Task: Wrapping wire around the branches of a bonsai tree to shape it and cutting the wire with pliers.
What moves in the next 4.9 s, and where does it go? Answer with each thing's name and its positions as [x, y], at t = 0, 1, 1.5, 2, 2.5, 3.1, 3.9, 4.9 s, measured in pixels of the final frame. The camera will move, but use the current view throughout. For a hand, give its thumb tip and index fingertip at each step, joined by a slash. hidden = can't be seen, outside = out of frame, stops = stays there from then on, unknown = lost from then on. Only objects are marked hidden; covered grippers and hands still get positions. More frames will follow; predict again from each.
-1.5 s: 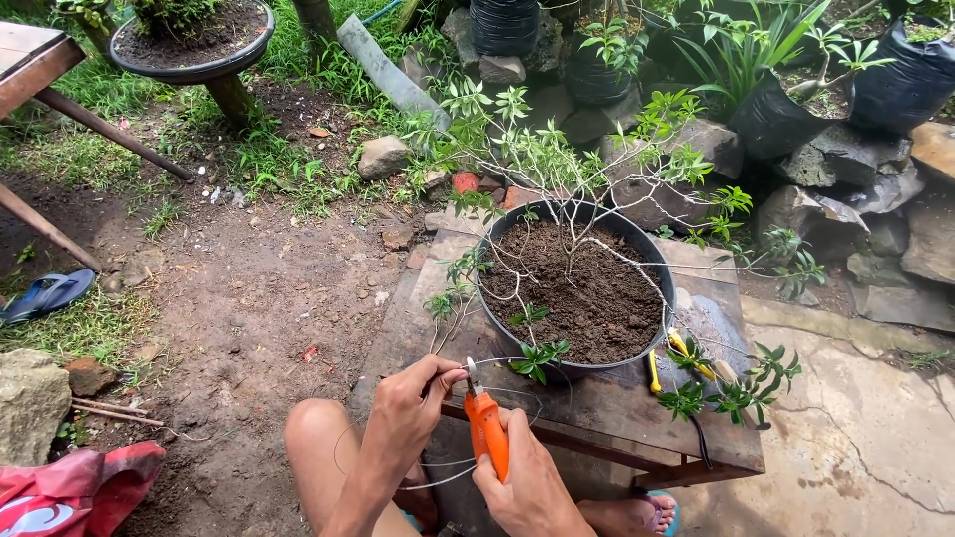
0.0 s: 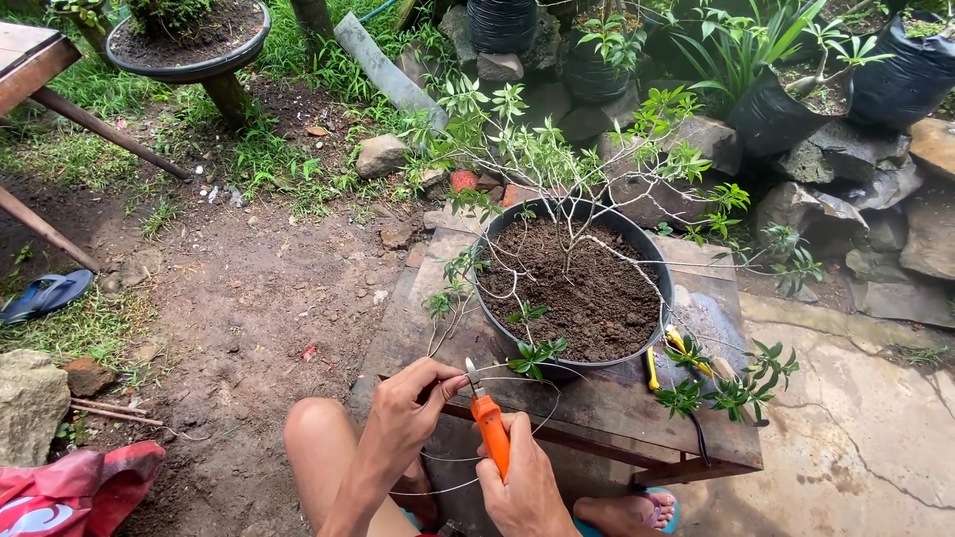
orange-handled pliers: [488, 424] [494, 435] [490, 437] [492, 436] [488, 436] [491, 437] [492, 435] [524, 457]
long looped silver wire: [485, 425] [502, 428] [506, 428] [500, 416] [493, 416] [499, 422] [501, 418] [494, 448]
left hand: [462, 382]/[462, 383] [476, 429]/[519, 375] [463, 424]/[509, 391] [484, 365]/[505, 387] [506, 373]/[535, 383] [492, 359]/[517, 360] [516, 384]/[501, 401] [521, 375]/[505, 395]
right hand: [493, 461]/[485, 432] [494, 462]/[482, 436] [485, 459]/[480, 440] [486, 453]/[482, 441] [481, 451]/[476, 439] [487, 459]/[480, 441] [491, 457]/[485, 426] [515, 474]/[504, 452]

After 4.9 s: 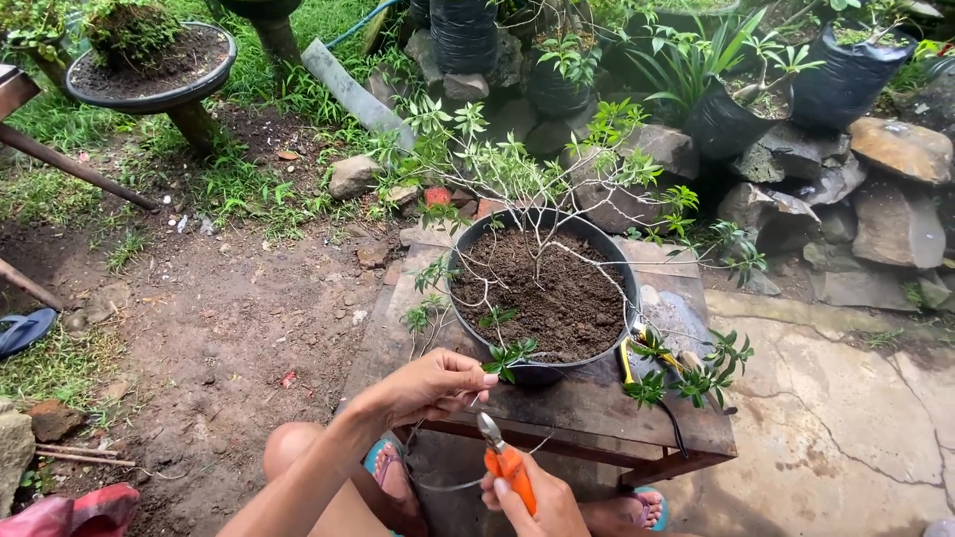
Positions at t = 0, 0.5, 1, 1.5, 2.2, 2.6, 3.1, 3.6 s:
orange-handled pliers: [506, 462] [633, 401] [596, 365] [604, 380] stops
long looped silver wire: [475, 455] [478, 413] [501, 434] [506, 451] [550, 477] [598, 504] [693, 364] [676, 353]
short cut piece of silver wire: hidden [486, 377] [501, 410] [520, 426] [554, 418] [525, 380] [514, 391] [516, 391]
left hand: [497, 381]/[483, 402] [463, 397]/[433, 413] [485, 421]/[458, 444] [504, 439]/[479, 451] [539, 431]/[523, 447] [489, 410]/[479, 426] [480, 417]/[466, 438] [468, 417]/[456, 435]
right hand: [498, 480]/[487, 460] [621, 418]/[630, 421] [579, 381]/[598, 367] [573, 438]/[539, 424] [623, 439]/[601, 441] [739, 437]/[716, 427] [779, 351]/[771, 347] [738, 358]/[722, 365]

